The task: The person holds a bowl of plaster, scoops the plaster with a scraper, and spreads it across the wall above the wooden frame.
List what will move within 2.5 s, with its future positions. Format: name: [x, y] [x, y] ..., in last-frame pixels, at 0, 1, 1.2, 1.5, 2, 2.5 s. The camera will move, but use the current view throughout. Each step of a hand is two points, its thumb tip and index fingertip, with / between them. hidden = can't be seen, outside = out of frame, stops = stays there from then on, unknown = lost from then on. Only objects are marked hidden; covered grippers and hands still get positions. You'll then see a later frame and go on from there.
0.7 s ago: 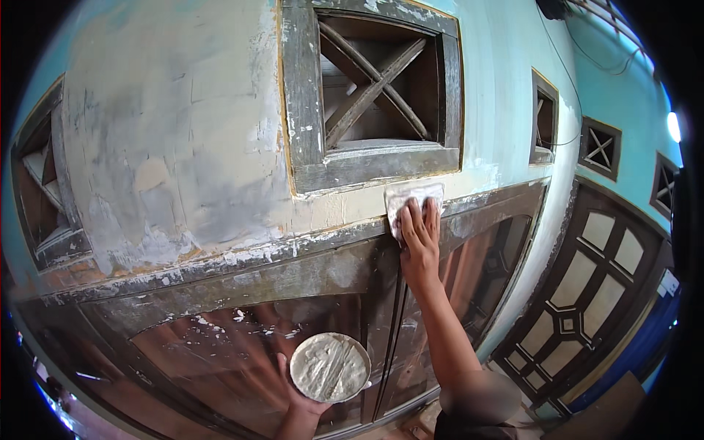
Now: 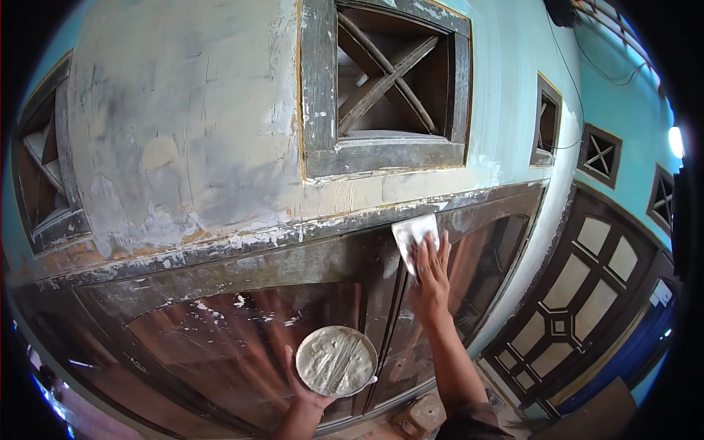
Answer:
round bowl of plaster: [336, 361] [363, 371] [366, 373] [364, 372] [361, 371] [368, 369]
flat white plaster scraper: [417, 241] [396, 371] [386, 374] [383, 377] [387, 375] [423, 339]
left hand: [285, 348]/[327, 335] [319, 355]/[362, 346] [319, 353]/[364, 346] [314, 352]/[362, 343] [313, 355]/[356, 346] [319, 353]/[359, 345]
right hand: [418, 269]/[418, 241] [417, 390]/[404, 373] [409, 391]/[390, 378] [410, 394]/[389, 381] [407, 393]/[387, 381] [433, 353]/[424, 342]

